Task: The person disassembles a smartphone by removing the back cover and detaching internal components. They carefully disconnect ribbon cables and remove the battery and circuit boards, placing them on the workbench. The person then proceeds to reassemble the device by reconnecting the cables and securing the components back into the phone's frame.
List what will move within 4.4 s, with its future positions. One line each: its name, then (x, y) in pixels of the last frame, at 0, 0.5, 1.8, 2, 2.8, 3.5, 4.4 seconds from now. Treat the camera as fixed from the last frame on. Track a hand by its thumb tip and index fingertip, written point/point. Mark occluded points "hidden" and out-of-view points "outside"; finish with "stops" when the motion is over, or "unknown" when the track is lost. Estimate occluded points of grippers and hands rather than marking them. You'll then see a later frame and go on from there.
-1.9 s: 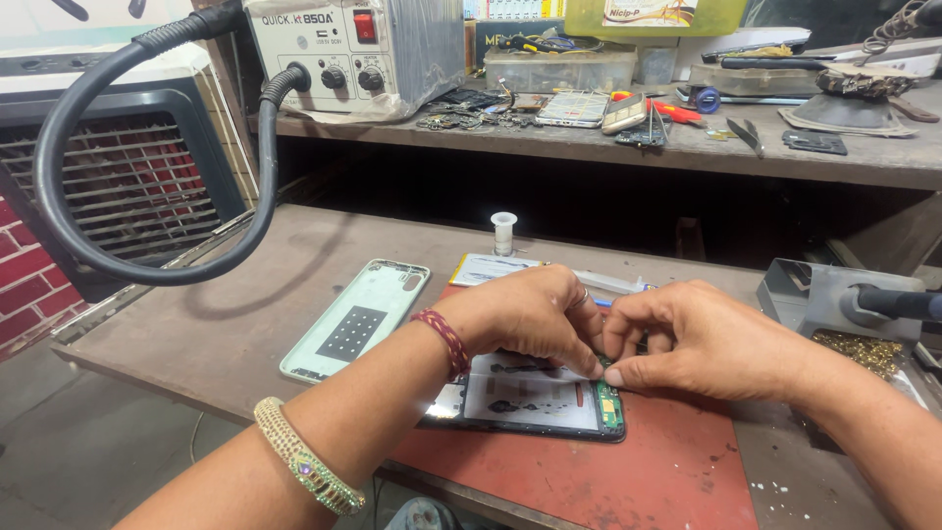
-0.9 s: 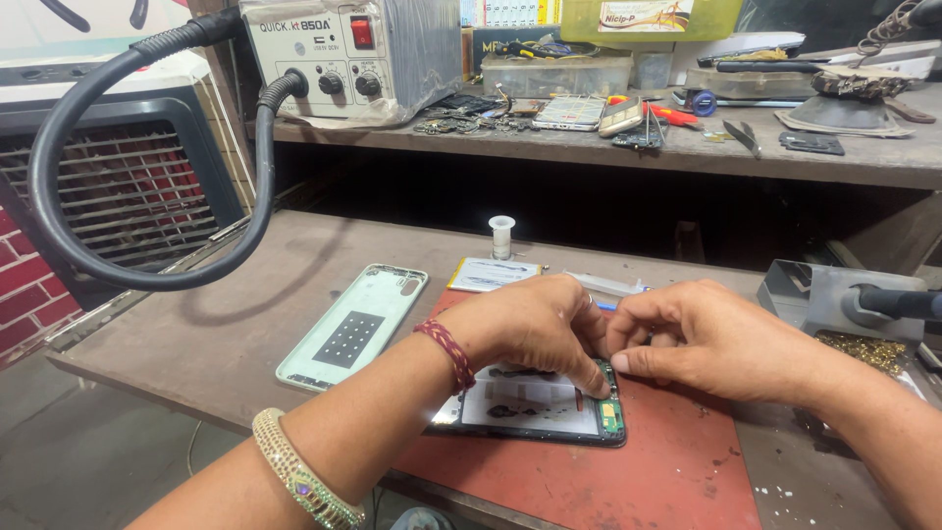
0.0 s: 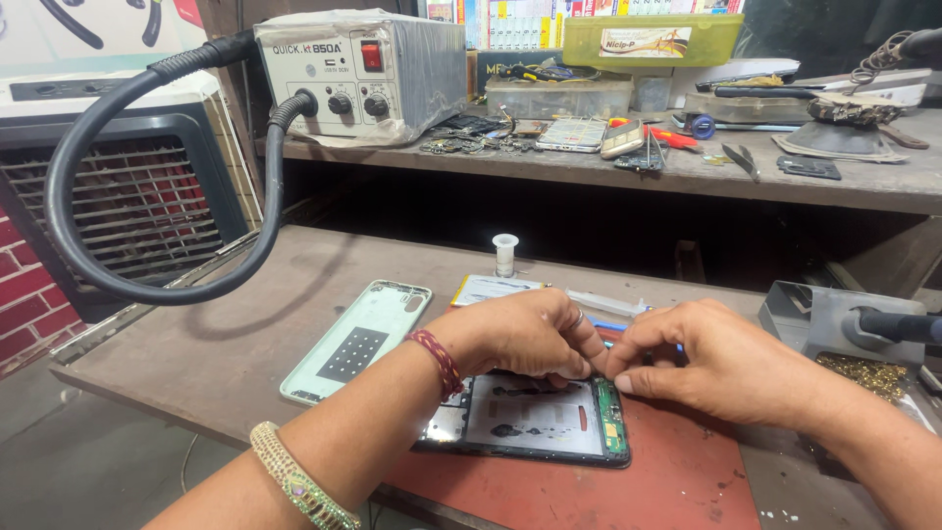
left hand: (586, 375)/(604, 374) (587, 377)/(598, 373) (611, 441)/(611, 388) (609, 440)/(612, 390) (606, 439)/(604, 388) stops
right hand: (624, 391)/(608, 379) (620, 400)/(600, 380) (616, 408)/(617, 388) (618, 407)/(617, 387) (621, 408)/(615, 386) (626, 388)/(612, 385) (638, 372)/(619, 377)

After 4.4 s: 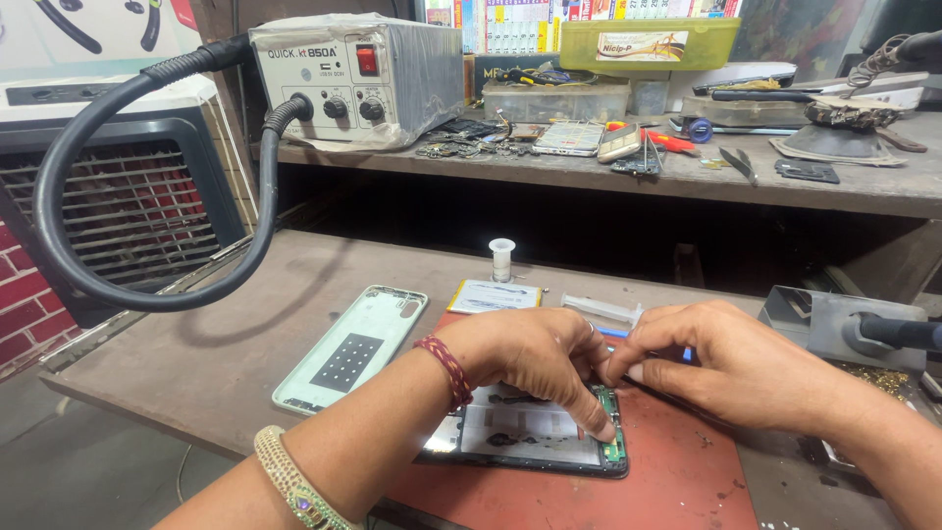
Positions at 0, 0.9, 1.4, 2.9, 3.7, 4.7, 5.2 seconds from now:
small green circuit board: (611, 423) (611, 423) (611, 423) (611, 423) (607, 419) (613, 372) (536, 227)
left hand: (600, 441)/(603, 397) (601, 425)/(605, 394) (602, 427)/(604, 390) (600, 433)/(605, 392) (588, 418)/(600, 388) (593, 335)/(599, 360) (511, 235)/(509, 244)
right hand: (635, 378)/(615, 383) (632, 390)/(605, 388) (631, 390)/(606, 386) (630, 388)/(610, 388) (627, 398)/(599, 385) (628, 353)/(615, 343) (550, 234)/(540, 227)

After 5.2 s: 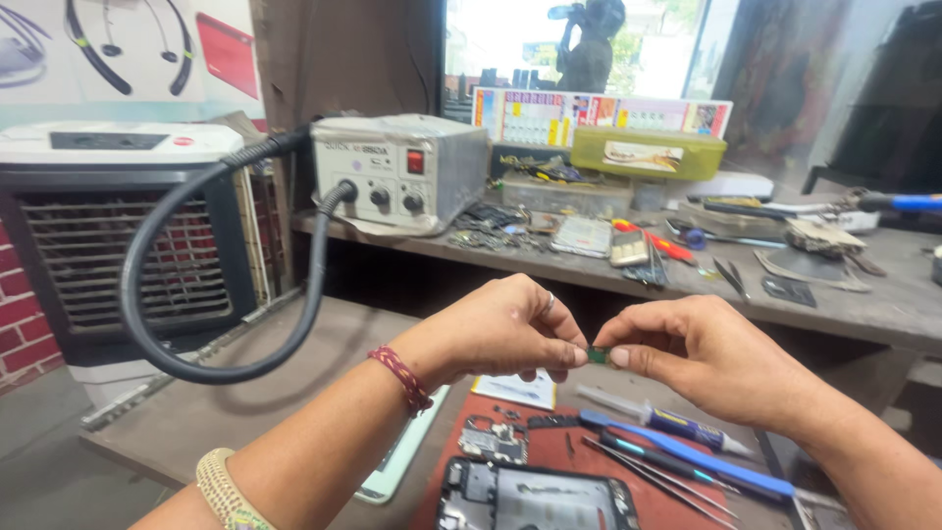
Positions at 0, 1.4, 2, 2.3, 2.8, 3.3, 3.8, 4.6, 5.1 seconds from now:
small green circuit board: (598, 355) (478, 247) (478, 196) (486, 186) (484, 190) (491, 199) (487, 198) hidden hidden
left hand: (575, 358)/(569, 363) (461, 240)/(461, 235) (459, 189)/(465, 183) (472, 181)/(481, 176) (468, 182)/(474, 177) (467, 189)/(493, 178) (454, 196)/(478, 181) stops
right hand: (609, 361)/(595, 349) (497, 242)/(495, 239) (497, 198)/(488, 194) (498, 198)/(497, 192) (504, 199)/(498, 195) (506, 219)/(494, 205) (503, 205)/(493, 198) (494, 214)/(486, 205) (497, 210)/(496, 208)

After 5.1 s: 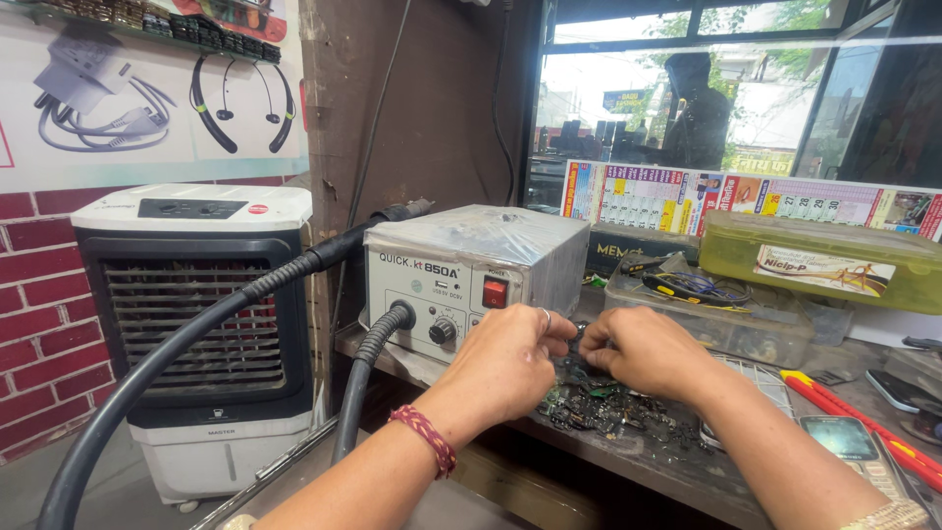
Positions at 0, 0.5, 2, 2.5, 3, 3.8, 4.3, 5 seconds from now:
left hand: (529, 358)/(567, 333) (533, 362)/(564, 335) (530, 361)/(559, 339) (544, 389)/(571, 378) (539, 399)/(567, 397) (574, 406)/(558, 397) (576, 401)/(567, 387) (578, 397)/(567, 381)
right hand: (593, 360)/(591, 352) (613, 358)/(609, 352) (582, 364)/(568, 358) (591, 372)/(578, 360) (595, 399)/(585, 383) (599, 404)/(591, 382) (600, 404)/(590, 379) (597, 404)/(597, 377)

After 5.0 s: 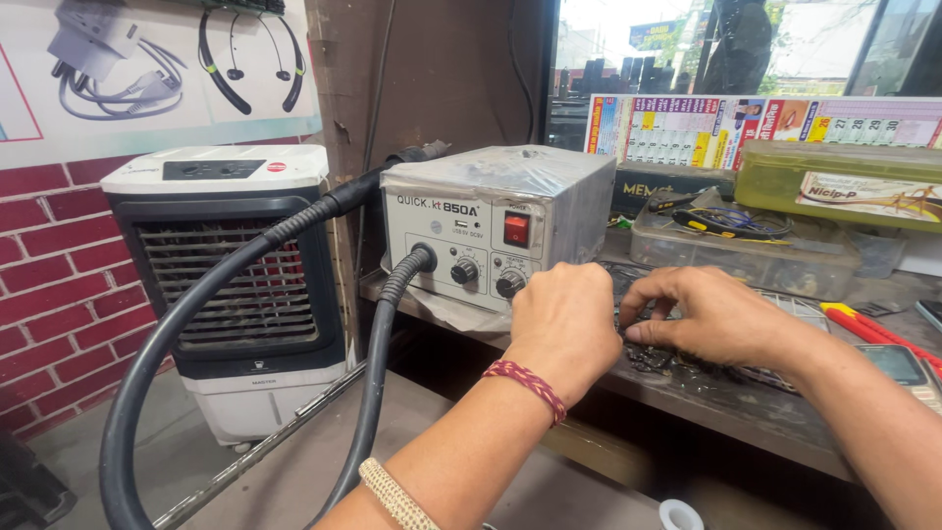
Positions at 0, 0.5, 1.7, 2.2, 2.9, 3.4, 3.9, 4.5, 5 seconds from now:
small black circuit board: hidden hidden (600, 332) (600, 439) outside outside outside outside outside
left hand: (607, 331)/(595, 316) (588, 314)/(595, 306) (556, 329)/(582, 320) (566, 457)/(565, 434) outside outside outside outside outside
right hand: (627, 340)/(627, 313) (618, 329)/(623, 311) (619, 332)/(617, 326) (614, 427)/(618, 429) outside outside outside outside outside

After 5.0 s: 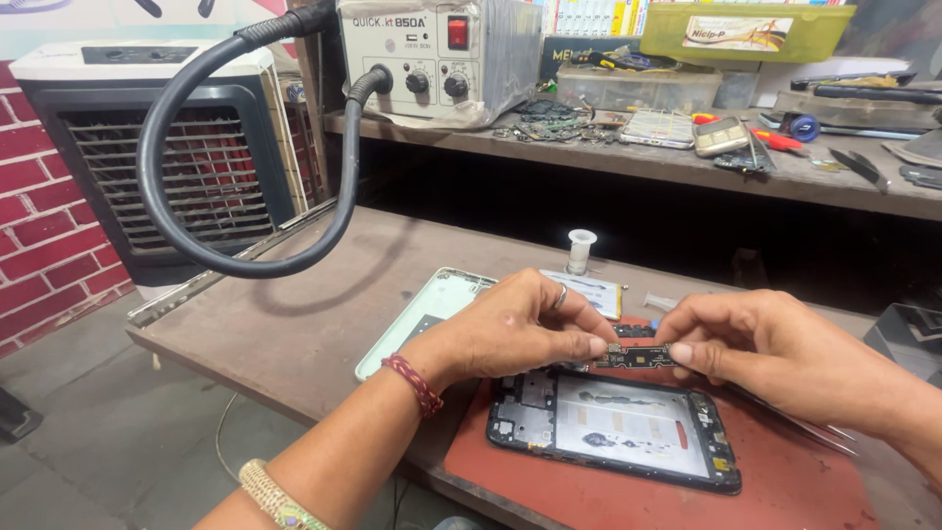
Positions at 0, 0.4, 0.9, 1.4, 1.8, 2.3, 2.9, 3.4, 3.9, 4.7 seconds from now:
small black circuit board: (636, 356) (646, 363) (666, 369) (669, 368) (683, 356) (694, 343) (611, 280) (569, 251) (537, 262) (491, 274)
left hand: (596, 352)/(612, 343) (595, 362)/(606, 346) (622, 348)/(629, 340) (625, 332)/(660, 316) (661, 336)/(671, 305) (674, 324)/(680, 312) (588, 270)/(584, 262) (547, 244)/(549, 233) (485, 273)/(487, 258) (460, 280)/(464, 251)
right hand: (682, 359)/(668, 350) (683, 342)/(670, 349) (674, 366)/(658, 347) (668, 365)/(661, 339) (691, 339)/(675, 341) (699, 334)/(681, 341) (696, 296)/(701, 303) (591, 261)/(585, 254) (554, 282)/(547, 259) (480, 251)/(488, 250)

